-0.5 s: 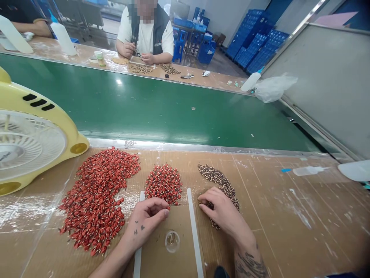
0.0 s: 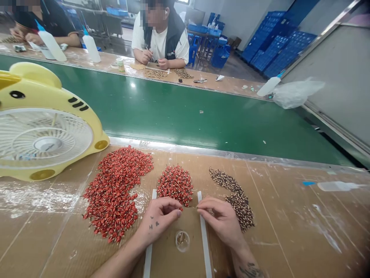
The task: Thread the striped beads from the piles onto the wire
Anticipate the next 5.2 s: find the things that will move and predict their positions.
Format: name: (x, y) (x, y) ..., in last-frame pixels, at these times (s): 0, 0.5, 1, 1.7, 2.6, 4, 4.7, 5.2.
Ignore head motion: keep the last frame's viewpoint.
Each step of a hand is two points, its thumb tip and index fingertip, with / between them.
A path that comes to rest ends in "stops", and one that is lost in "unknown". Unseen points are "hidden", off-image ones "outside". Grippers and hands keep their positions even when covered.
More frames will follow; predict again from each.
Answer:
thin wooden toothpick: (182, 239) (182, 239) (182, 239) (182, 239) (182, 239) (184, 237) (183, 239) (195, 216)
dark striped bead: (196, 207) (186, 210) (186, 212) (185, 214) hidden hidden hidden hidden
left hand: (180, 212)/(182, 212) (180, 213)/(185, 212) (182, 212)/(187, 214) (180, 216)/(183, 219) (129, 188)/(135, 186) (184, 220)/(184, 213) (182, 214)/(181, 206) (186, 217)/(186, 213)
right hand: (200, 209)/(198, 213) (189, 212)/(188, 215) (187, 214)/(185, 216) (185, 214)/(185, 215) (186, 229)/(182, 226) (186, 236)/(186, 236) (185, 237)/(189, 241) (206, 215)/(205, 220)

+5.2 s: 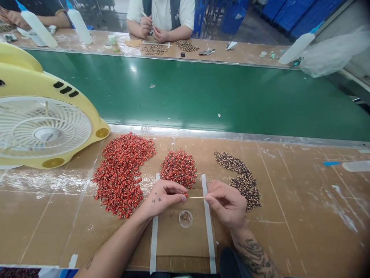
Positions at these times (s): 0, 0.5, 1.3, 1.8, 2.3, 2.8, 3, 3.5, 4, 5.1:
thin wooden toothpick: (197, 198) (194, 194) (187, 215) stops
dark striped bead: hidden hidden hidden (227, 185) (218, 183) (188, 191) (188, 191) (188, 192) (188, 193) hidden
left hand: (187, 199)/(188, 195) (186, 197)/(186, 193) (185, 194)/(185, 190) (183, 192)/(183, 188) (185, 193)/(184, 189) (184, 192)/(188, 192) (182, 192)/(189, 193) (183, 191)/(188, 192) (183, 194)/(189, 194) (177, 167)/(182, 165)
right hand: (207, 197)/(206, 201) (202, 195)/(202, 200) (194, 212)/(204, 214) (232, 187)/(227, 188) (222, 185)/(218, 187) (191, 193)/(189, 195) (190, 193)/(188, 195) (189, 193)/(188, 195) (188, 195)/(188, 195) (195, 195)/(194, 200)

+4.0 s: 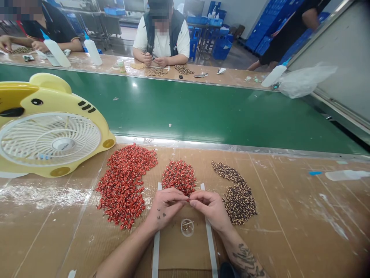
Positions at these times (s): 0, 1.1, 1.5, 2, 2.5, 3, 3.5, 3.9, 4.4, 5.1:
thin wooden toothpick: (187, 225) (187, 225) (187, 225) (187, 226) (188, 225) (187, 226) (186, 226) (194, 207) (191, 206) (188, 225)
red striped bead: hidden hidden hidden hidden (170, 191) (182, 204) stops
left hand: (185, 201)/(191, 201) (179, 176)/(184, 174) (147, 176)/(149, 178) (145, 179)/(149, 183) (170, 192)/(168, 189) (183, 208)/(180, 203) (184, 210)/(185, 206) (185, 209)/(185, 207) (185, 208)/(184, 206) (185, 207)/(183, 205)
right hand: (190, 202)/(190, 202) (196, 202)/(195, 208) (192, 223)/(190, 219) (190, 226)/(190, 226) (191, 226)/(191, 227) (188, 226)/(191, 229) (188, 228)/(194, 233) (203, 207)/(201, 213) (198, 204)/(202, 216) (225, 199)/(225, 205)

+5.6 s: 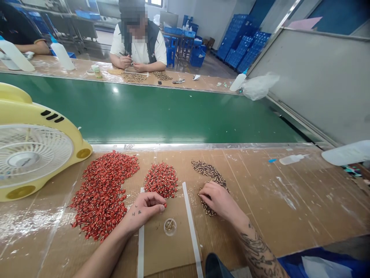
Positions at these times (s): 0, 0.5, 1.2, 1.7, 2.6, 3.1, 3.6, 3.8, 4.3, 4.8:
dark striped bead: (199, 194) (194, 197) (166, 204) (166, 204) (166, 205) (166, 206) (165, 205) (165, 204) hidden hidden
left hand: (166, 206)/(165, 205) (166, 207)/(165, 205) (166, 205)/(166, 203) (166, 205)/(167, 204) (164, 206)/(166, 205) (164, 206)/(166, 205) (162, 207)/(166, 206) (161, 205)/(165, 205) (155, 176)/(159, 176) (125, 192)/(129, 195)
right hand: (202, 194)/(200, 198) (197, 195)/(196, 200) (169, 204)/(166, 208) (170, 204)/(164, 207) (170, 206)/(167, 210) (167, 206)/(167, 207) (166, 206)/(165, 210) (165, 204)/(163, 208) (177, 193)/(174, 195) (175, 218)/(174, 217)

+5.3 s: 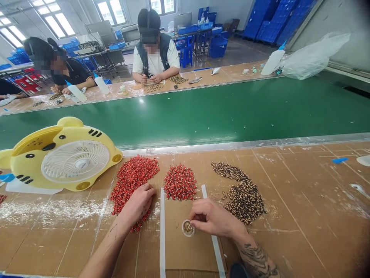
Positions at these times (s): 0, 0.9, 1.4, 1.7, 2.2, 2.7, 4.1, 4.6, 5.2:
thin wooden toothpick: (189, 225) (189, 226) (189, 226) (190, 226) (188, 226) (188, 227) (189, 201) (190, 224) (187, 226)
red striped bead: hidden hidden (167, 195) (175, 197) (173, 199) (175, 200) (181, 201) stops
left hand: (151, 194)/(156, 199) (152, 191)/(152, 197) (163, 195)/(166, 195) (174, 198)/(173, 195) (174, 201)/(173, 198) (175, 200)/(174, 196) (180, 201)/(180, 199) stops
right hand: (193, 222)/(194, 226) (192, 221)/(195, 225) (192, 224)/(195, 227) (190, 224)/(196, 227) (190, 224)/(196, 228) (192, 224)/(198, 229) (196, 200)/(200, 208) (194, 221)/(199, 224) (225, 198)/(222, 201)

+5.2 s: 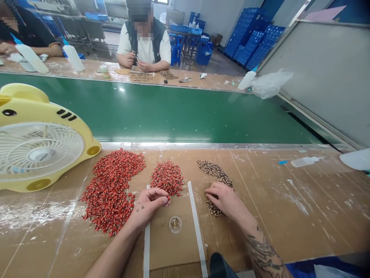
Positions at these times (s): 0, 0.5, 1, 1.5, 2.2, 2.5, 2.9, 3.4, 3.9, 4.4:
dark striped bead: (205, 192) (181, 200) (172, 201) (172, 201) (173, 202) (171, 201) hidden hidden hidden hidden
left hand: (168, 198)/(168, 196) (170, 200)/(170, 198) (170, 202)/(170, 199) (169, 202)/(171, 201) (171, 203)/(170, 199) (169, 202)/(169, 199) (157, 187)/(160, 187) (139, 180)/(141, 180) (135, 195)/(137, 201) (139, 197)/(144, 198)
right hand: (208, 193)/(205, 196) (184, 200)/(184, 204) (174, 201)/(173, 203) (174, 202)/(173, 205) (173, 201)/(172, 204) (172, 201)/(170, 204) (180, 190)/(178, 189) (180, 209)/(178, 208) (174, 220)/(173, 223) (176, 221)/(177, 223)

